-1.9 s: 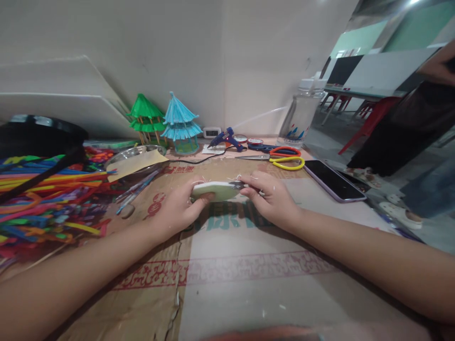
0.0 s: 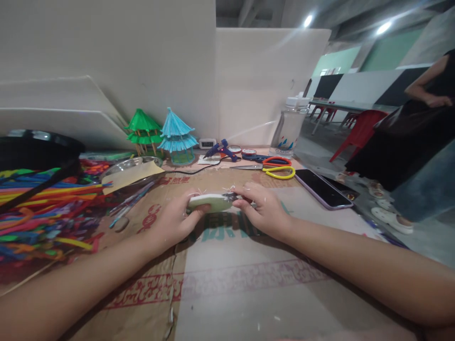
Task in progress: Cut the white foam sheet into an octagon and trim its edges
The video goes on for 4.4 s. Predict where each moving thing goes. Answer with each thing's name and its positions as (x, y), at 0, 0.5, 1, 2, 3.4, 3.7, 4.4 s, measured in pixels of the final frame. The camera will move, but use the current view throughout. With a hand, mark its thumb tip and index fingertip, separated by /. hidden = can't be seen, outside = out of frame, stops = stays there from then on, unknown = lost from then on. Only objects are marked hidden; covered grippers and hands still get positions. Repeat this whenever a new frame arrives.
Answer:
white foam piece: (210, 203) (211, 202) (207, 200) (210, 201) (211, 191) (211, 190) (208, 197)
small craft knife: (231, 197) (232, 196) (231, 196) (233, 195) (240, 180) (241, 189) (229, 193)
left hand: (205, 205)/(204, 203) (205, 206)/(204, 204) (206, 204)/(206, 198) (203, 205)/(202, 203) (202, 201)/(205, 195) (200, 199)/(202, 191) (197, 194)/(203, 194)
right hand: (234, 200)/(228, 193) (234, 200)/(228, 195) (230, 203)/(228, 193) (233, 198)/(232, 196) (242, 187)/(238, 181) (245, 191)/(238, 190) (231, 197)/(226, 191)

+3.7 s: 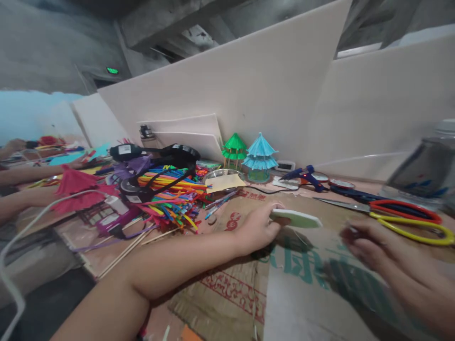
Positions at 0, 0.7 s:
small craft knife: (349, 233) (322, 231)
right hand: (357, 238)/(341, 232) (327, 237)/(316, 227)

